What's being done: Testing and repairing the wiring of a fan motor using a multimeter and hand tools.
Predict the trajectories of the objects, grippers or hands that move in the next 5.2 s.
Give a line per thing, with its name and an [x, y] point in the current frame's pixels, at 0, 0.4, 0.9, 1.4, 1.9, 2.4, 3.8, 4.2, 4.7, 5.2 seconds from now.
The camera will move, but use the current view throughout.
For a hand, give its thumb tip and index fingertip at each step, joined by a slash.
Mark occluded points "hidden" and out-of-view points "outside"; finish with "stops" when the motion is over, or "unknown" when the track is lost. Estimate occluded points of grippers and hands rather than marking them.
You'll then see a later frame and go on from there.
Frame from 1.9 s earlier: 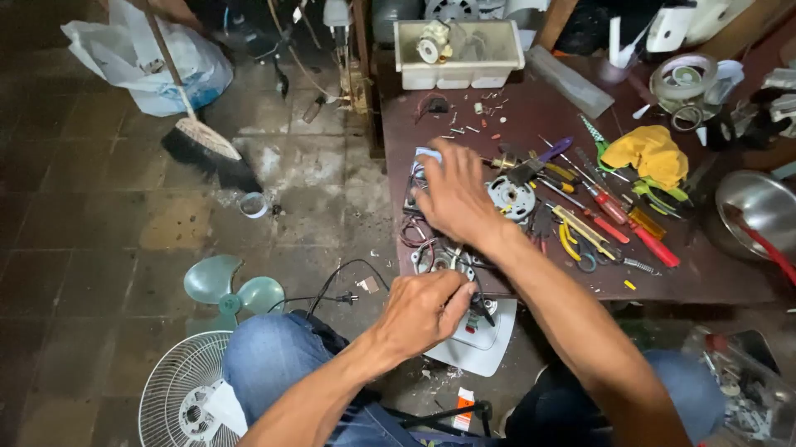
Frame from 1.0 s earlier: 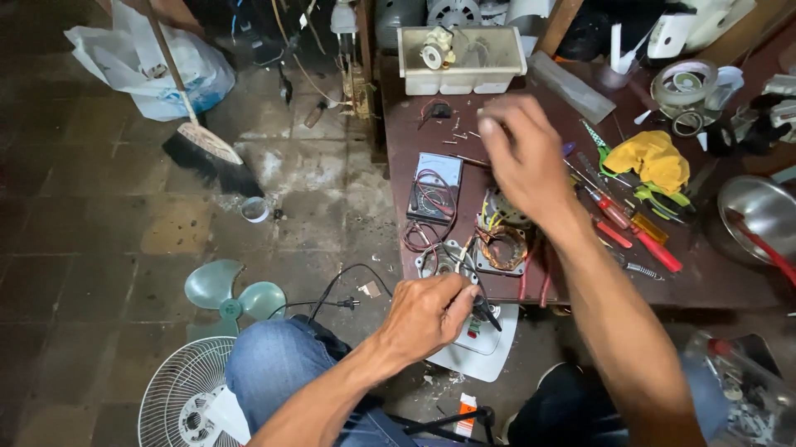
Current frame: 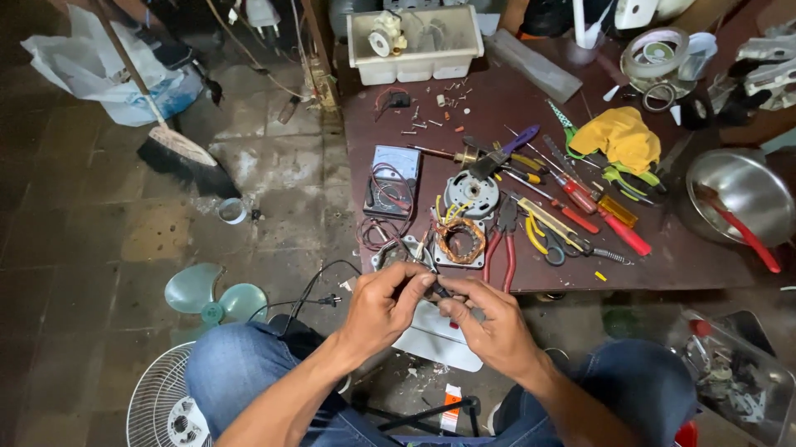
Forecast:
red test probe: hidden hidden hidden [416, 305] [448, 312] [481, 251] [478, 261] [479, 261] [477, 257] [473, 252]
black test probe: [440, 292] [437, 294] [441, 296] [434, 278] [402, 270] [412, 253] hidden hidden hidden hidden
left hand: [427, 279]/[431, 277] [424, 281]/[426, 280] [426, 282]/[425, 288] [420, 274]/[428, 279] [388, 248]/[389, 221] [411, 256]/[416, 239] [436, 237]/[432, 228] [439, 233]/[432, 224] [433, 236]/[432, 226] [435, 239]/[434, 228]
right hand: [447, 304]/[441, 279] [440, 307]/[436, 281] [439, 309]/[432, 282] [439, 301]/[436, 290] [448, 315]/[447, 306] [485, 261]/[481, 245] [463, 247]/[457, 236] [462, 247]/[458, 236] [463, 245]/[457, 235] [456, 241]/[453, 229]

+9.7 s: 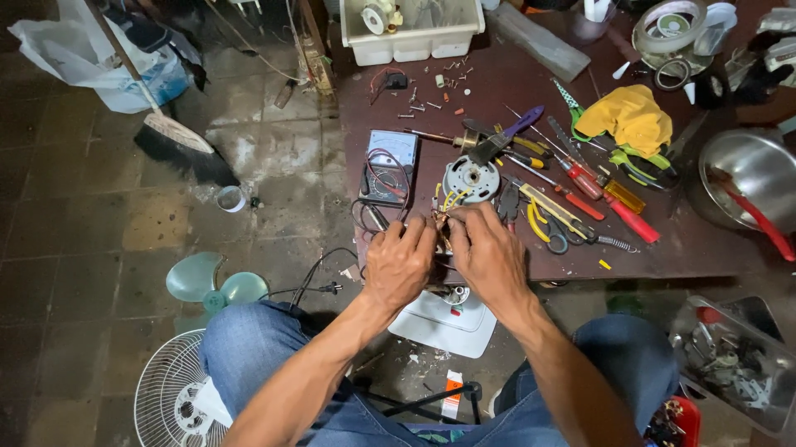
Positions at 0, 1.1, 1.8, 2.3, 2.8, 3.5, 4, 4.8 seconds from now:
red test probe: hidden hidden hidden hidden [468, 237] [467, 241] [467, 241] [435, 263]
left hand: [426, 232]/[428, 230] [426, 233]/[426, 227] [425, 234]/[425, 232] [426, 234]/[425, 230] [425, 233]/[424, 231] [426, 234]/[428, 230] [425, 233]/[427, 227] [409, 258]/[406, 241]
right hand: [454, 223]/[452, 218] [452, 223]/[451, 217] [453, 224]/[452, 218] [451, 226]/[451, 217] [452, 229]/[453, 217] [450, 234]/[446, 235] [449, 234]/[446, 233] [429, 274]/[454, 274]

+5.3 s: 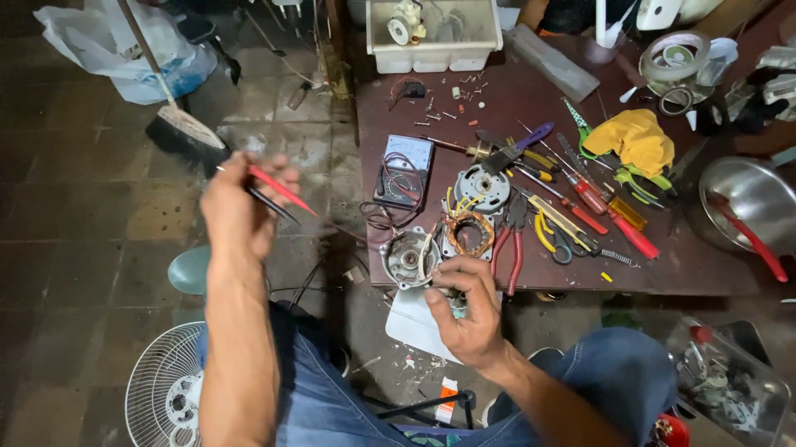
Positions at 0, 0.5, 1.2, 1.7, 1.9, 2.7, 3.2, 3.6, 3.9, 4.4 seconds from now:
analog multimeter: [403, 171] [406, 171] [405, 148] stops
motor stator with copper windings: [469, 236] [469, 236] [469, 236] [469, 236] [472, 226] [471, 189] [475, 178] [472, 180] stops
left hand: [242, 159]/[256, 160] [424, 200]/[375, 179] [401, 183]/[382, 145] [387, 177]/[383, 138] [388, 184]/[382, 139] [452, 231]/[443, 200] [443, 223]/[444, 198] [437, 222]/[438, 202] stops
right hand: [432, 293]/[438, 283] [503, 233]/[508, 226] [491, 239]/[500, 221] [490, 239]/[494, 224] [459, 247]/[475, 223] [467, 232]/[470, 226] [480, 220]/[481, 215] [482, 213]/[478, 212] stops

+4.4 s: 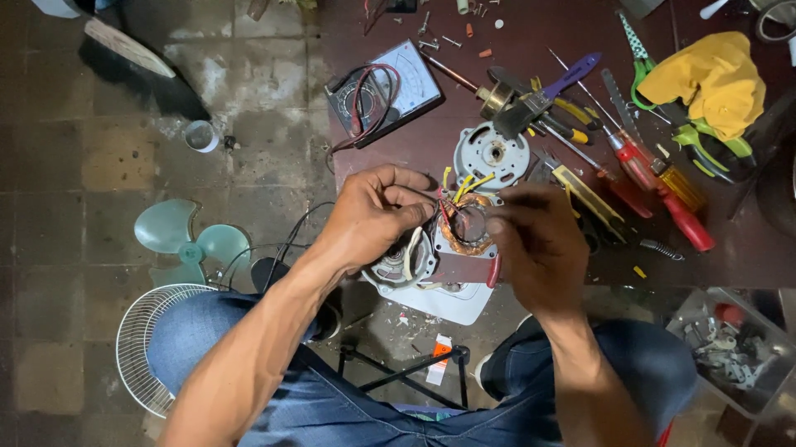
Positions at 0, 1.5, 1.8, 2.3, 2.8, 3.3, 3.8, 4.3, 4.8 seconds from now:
left hand: [429, 213]/[428, 183] [429, 209]/[426, 186] [425, 210]/[428, 187] [424, 208]/[429, 190] [423, 209]/[426, 190] [415, 199]/[425, 187] [426, 219]/[423, 191] stops
right hand: [497, 222]/[490, 215] [489, 219]/[491, 209] [461, 222]/[471, 215] [452, 224]/[466, 221] [478, 224]/[474, 216] [491, 215]/[495, 199] [502, 213]/[504, 189] [496, 211]/[486, 178] [504, 210]/[497, 188]

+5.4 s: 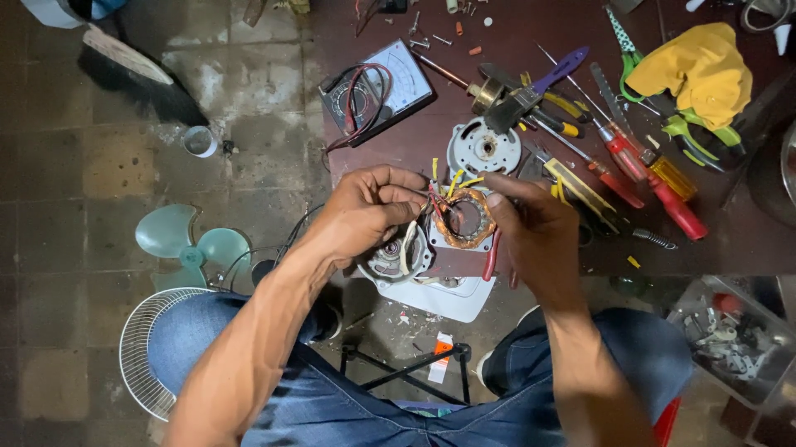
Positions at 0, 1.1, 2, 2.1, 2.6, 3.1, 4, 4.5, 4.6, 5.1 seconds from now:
right hand: [492, 202]/[485, 183] [462, 215]/[464, 210] [464, 209]/[466, 210] [462, 208]/[466, 210] [470, 206]/[467, 203] [461, 233]/[465, 220] [450, 247]/[461, 235] [449, 243]/[458, 242] [453, 243]/[462, 252] [455, 259]/[468, 228]

